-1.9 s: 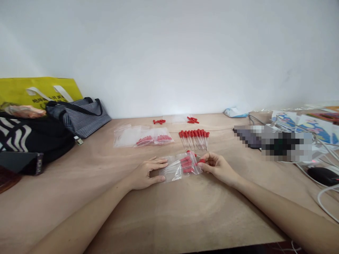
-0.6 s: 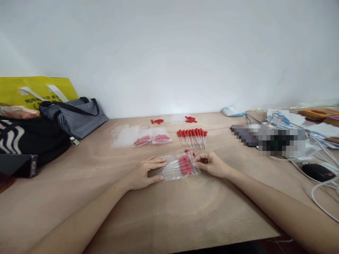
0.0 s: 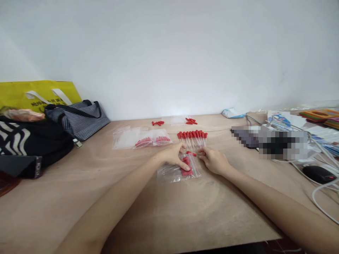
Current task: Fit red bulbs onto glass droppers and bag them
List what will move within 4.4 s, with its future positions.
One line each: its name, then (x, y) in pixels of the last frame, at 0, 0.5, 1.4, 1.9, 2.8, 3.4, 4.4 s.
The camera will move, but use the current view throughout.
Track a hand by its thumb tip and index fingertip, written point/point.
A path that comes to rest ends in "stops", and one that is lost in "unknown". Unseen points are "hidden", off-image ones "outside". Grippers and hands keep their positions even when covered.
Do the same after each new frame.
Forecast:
clear zip bag of droppers: (179, 169) (173, 169) (152, 140) stops
clear zip bag: hidden hidden (123, 139) (119, 141) (186, 173) stops
glass dropper with red bulb: (197, 155) (204, 148) (202, 149) (199, 150) (211, 150) (206, 152) (185, 172)
left hand: (188, 171)/(186, 151) (186, 162)/(183, 158) (149, 145)/(151, 141) (119, 152)/(116, 145) (170, 175)/(177, 168) (170, 187)/(175, 165) (170, 188)/(176, 170)
right hand: (202, 156)/(199, 154) (209, 152)/(205, 149) (207, 155)/(201, 151) (203, 154)/(200, 152) (210, 147)/(218, 136) (208, 147)/(213, 143) (196, 169)/(191, 169)

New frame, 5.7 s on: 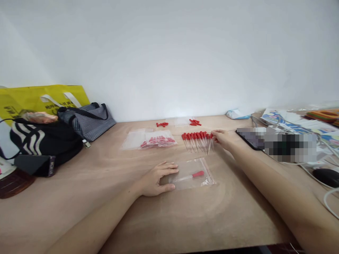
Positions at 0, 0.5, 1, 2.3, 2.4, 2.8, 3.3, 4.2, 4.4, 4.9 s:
glass dropper with red bulb: (211, 143) (212, 154) (193, 168) (190, 173) (190, 173) (190, 173) hidden hidden hidden hidden
glass dropper with red bulb: hidden (212, 141) (212, 141) (222, 144) (220, 151) (212, 155) (195, 167) (191, 173) stops
right hand: (210, 132)/(211, 134) (218, 142)/(218, 143) (204, 162)/(206, 162) (219, 137)/(219, 134) (219, 143)/(221, 137) (214, 149)/(219, 146) (202, 167)/(204, 167) (205, 159)/(206, 163) (210, 142)/(211, 142) (210, 137)/(210, 137)

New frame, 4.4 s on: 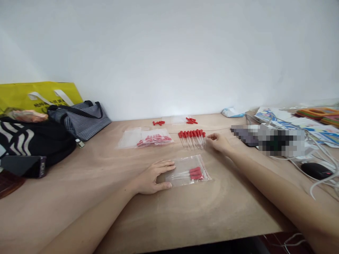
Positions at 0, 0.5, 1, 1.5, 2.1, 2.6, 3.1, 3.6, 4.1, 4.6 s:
glass dropper with red bulb: (204, 139) (209, 140) (211, 153) (193, 161) (185, 168) (185, 168) (185, 168) (185, 168) hidden hidden
glass dropper with red bulb: hidden (202, 137) (202, 137) (202, 137) (202, 137) (202, 138) (206, 143) (211, 150) (196, 159) (190, 163)
right hand: (206, 140)/(207, 140) (206, 135)/(206, 135) (215, 143)/(216, 141) (201, 157)/(204, 155) (202, 148)/(203, 148) (197, 132)/(202, 134) unknown

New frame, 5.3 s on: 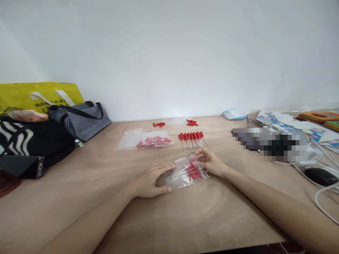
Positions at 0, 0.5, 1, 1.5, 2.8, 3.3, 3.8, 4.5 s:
clear zip bag: (186, 173) (185, 172) (187, 172) (182, 179) (129, 172) (112, 168) stops
clear zip bag: hidden hidden hidden hidden (129, 140) (129, 140) (143, 152) (173, 177)
right hand: (193, 163)/(195, 155) (189, 167)/(190, 156) (189, 164)/(190, 160) (189, 167)/(193, 164) (191, 166)/(189, 163) (191, 167)/(189, 163) (191, 166)/(189, 163) (200, 151)/(199, 151)

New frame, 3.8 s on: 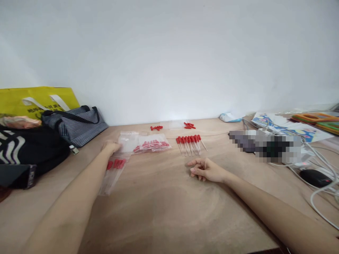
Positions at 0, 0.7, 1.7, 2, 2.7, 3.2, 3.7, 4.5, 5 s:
clear zip bag: (141, 157) (171, 183) (178, 183) (178, 184) (178, 182) (178, 181) (177, 181) (182, 180) (182, 181)
glass dropper with red bulb: (201, 143) (201, 143) (205, 159) (202, 162) (190, 177) (188, 179) (179, 184) (183, 181) (183, 181)
right hand: (190, 171)/(187, 167) (198, 155)/(197, 155) (202, 157)/(209, 142) (200, 157)/(205, 149) (196, 179)/(198, 176) (195, 180)/(195, 177) (190, 185)/(189, 181) (197, 145)/(200, 146) (198, 138)/(203, 142)

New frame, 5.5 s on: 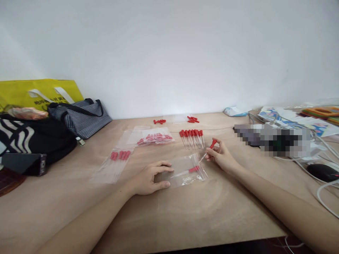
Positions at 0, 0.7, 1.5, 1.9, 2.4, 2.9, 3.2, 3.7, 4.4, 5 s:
glass dropper with red bulb: (207, 152) (188, 165) (184, 172) (184, 171) (182, 168) (182, 168) (182, 168) (182, 168) hidden hidden
glass dropper with red bulb: (203, 138) (203, 138) (203, 138) (203, 138) (203, 137) (201, 134) (208, 148) (201, 154) (193, 161) (184, 167)
left hand: (170, 185)/(175, 172) (169, 185)/(174, 165) (170, 186)/(174, 168) stops
right hand: (206, 148)/(212, 139) (196, 163)/(194, 165) (202, 176)/(196, 165) (196, 174)/(195, 169) (200, 139)/(202, 138) (201, 135)/(203, 128) (206, 145)/(214, 131) (206, 146)/(205, 146) (199, 159)/(202, 153) (194, 161)/(194, 162)

